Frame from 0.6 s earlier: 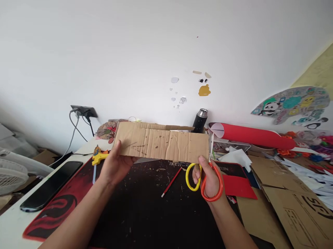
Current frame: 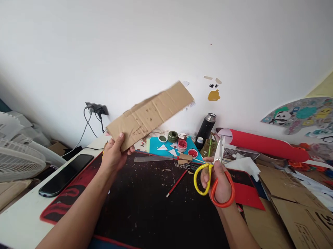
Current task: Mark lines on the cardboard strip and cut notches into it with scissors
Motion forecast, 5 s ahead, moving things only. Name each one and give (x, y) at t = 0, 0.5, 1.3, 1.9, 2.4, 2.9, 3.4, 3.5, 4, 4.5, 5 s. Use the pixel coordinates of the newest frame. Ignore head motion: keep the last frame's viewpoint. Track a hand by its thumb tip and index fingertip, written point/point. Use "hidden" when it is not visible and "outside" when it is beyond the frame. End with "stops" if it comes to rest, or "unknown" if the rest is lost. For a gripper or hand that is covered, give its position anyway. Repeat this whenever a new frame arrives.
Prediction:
brown cardboard strip: (152, 115) (169, 125) (179, 145) (176, 142) (176, 144) (176, 144) stops
scissors with red and yellow handles: (217, 171) (177, 190) (176, 191) (176, 190) (175, 191) (175, 191) (175, 190) (175, 190) (175, 190) stops
left hand: (128, 134)/(129, 138) (143, 141)/(141, 147) (154, 152)/(152, 158) (151, 150)/(148, 155) (153, 151)/(150, 157) (153, 151)/(151, 157) (153, 151)/(150, 157) (153, 151)/(150, 157) (153, 151)/(149, 157) (154, 152)/(151, 158) (155, 152)/(152, 160)
right hand: (213, 160)/(202, 162) (168, 192)/(162, 184) (164, 191)/(161, 186) (165, 190)/(161, 186) (164, 190)/(161, 186) (165, 191)/(162, 186) (165, 190)/(162, 185) (165, 190)/(162, 186) (163, 190)/(161, 186) (163, 190)/(162, 187) (164, 187)/(166, 195)

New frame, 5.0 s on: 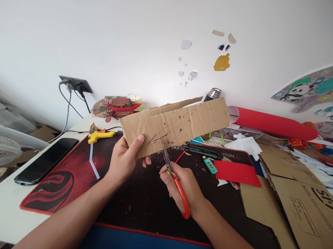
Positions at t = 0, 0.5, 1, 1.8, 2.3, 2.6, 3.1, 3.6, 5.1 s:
right hand: (158, 172)/(161, 179) (160, 170)/(168, 182) (161, 169)/(170, 182) (156, 178)/(160, 176) (160, 171)/(165, 180) (162, 169)/(167, 181) (162, 169)/(167, 181) (157, 175)/(162, 178) (152, 181)/(159, 175)

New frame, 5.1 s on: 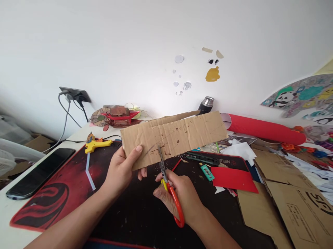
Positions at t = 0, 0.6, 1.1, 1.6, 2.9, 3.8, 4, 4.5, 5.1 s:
brown cardboard strip: (173, 138) (176, 143) (176, 142) (175, 143) (173, 142) (173, 143) (178, 145) stops
left hand: (145, 146)/(142, 155) (149, 148)/(143, 158) (149, 149)/(144, 159) (147, 149)/(143, 158) (143, 149)/(137, 156) (148, 151)/(142, 161) (151, 151)/(143, 162) (153, 153)/(146, 165) (149, 153)/(144, 164)
right hand: (148, 191)/(156, 184) (151, 187)/(157, 184) (157, 179)/(162, 188) (160, 177)/(164, 190) (151, 188)/(157, 187) (151, 187)/(157, 185) (152, 186)/(157, 184) (157, 181)/(161, 187) (161, 177)/(161, 189)

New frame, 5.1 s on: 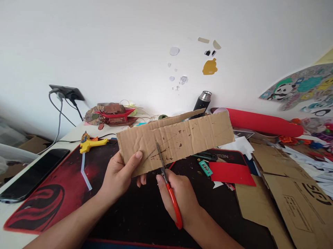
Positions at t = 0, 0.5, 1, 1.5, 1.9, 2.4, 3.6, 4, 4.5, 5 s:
brown cardboard strip: (174, 142) (171, 143) (176, 143) (173, 147) (173, 146) (176, 146) (177, 151) (178, 149) (182, 149) (177, 150)
left hand: (144, 152)/(140, 162) (135, 144)/(136, 143) (136, 145)/(137, 145) (140, 147)/(140, 147) (141, 146)/(140, 146) (138, 147)/(137, 145) (143, 150)/(143, 151) (143, 149)/(141, 150) (141, 150)/(140, 149) (144, 149)/(141, 150)
right hand: (158, 175)/(158, 187) (154, 178)/(157, 186) (146, 188)/(153, 187) (149, 184)/(154, 185) (153, 180)/(157, 188) (156, 178)/(162, 192) (152, 182)/(156, 190) (156, 178)/(166, 193) (157, 181)/(164, 196) (154, 180)/(166, 195)

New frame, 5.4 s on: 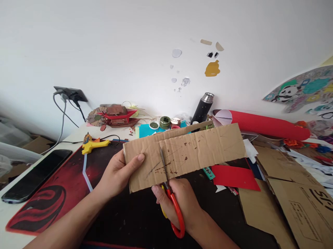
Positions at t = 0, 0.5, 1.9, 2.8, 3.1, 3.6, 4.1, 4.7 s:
brown cardboard strip: (182, 154) (180, 154) (180, 154) (184, 156) (182, 155) (182, 155) (146, 125) (171, 144)
scissors with red and yellow handles: (169, 190) (168, 188) (169, 187) (169, 191) (169, 187) (170, 187) (163, 191) (181, 178)
left hand: (147, 153)/(145, 154) (149, 154)/(147, 155) (147, 154)/(145, 154) (150, 155)/(145, 154) (149, 154)/(145, 155) (149, 155)/(145, 155) (126, 132)/(119, 132) (141, 146)/(135, 145)
right hand: (153, 186)/(160, 200) (157, 184)/(165, 198) (157, 184)/(166, 200) (160, 186)/(171, 201) (159, 183)/(169, 199) (155, 183)/(169, 198) (151, 189)/(155, 194) (168, 169)/(165, 173)

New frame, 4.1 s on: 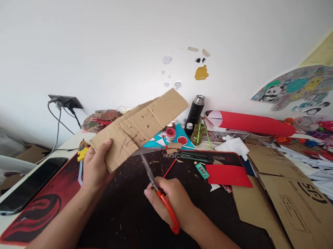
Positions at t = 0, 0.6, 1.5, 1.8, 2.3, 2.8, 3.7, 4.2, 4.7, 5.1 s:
brown cardboard strip: (140, 129) (164, 146) (153, 147) (153, 146) (154, 147) (153, 146) (162, 151) (163, 154) (162, 158) (160, 157)
scissors with red and yellow handles: (158, 192) (175, 178) (165, 185) (162, 187) (161, 189) (159, 194) (163, 196) (164, 191) (163, 193) (161, 192)
left hand: (120, 137)/(114, 137) (135, 150)/(131, 149) (129, 149)/(126, 146) (127, 149)/(126, 144) (129, 147)/(127, 144) (127, 146)/(129, 144) (133, 152)/(134, 150) (138, 154)/(136, 153) (137, 157)/(133, 156) (135, 154)/(131, 155)
right hand: (146, 191)/(150, 196) (161, 171)/(159, 175) (150, 186)/(148, 182) (145, 190)/(146, 182) (141, 198)/(145, 182) (141, 205)/(142, 187) (147, 203)/(141, 188) (147, 190)/(150, 195) (146, 190)/(151, 196) (144, 193)/(150, 198)

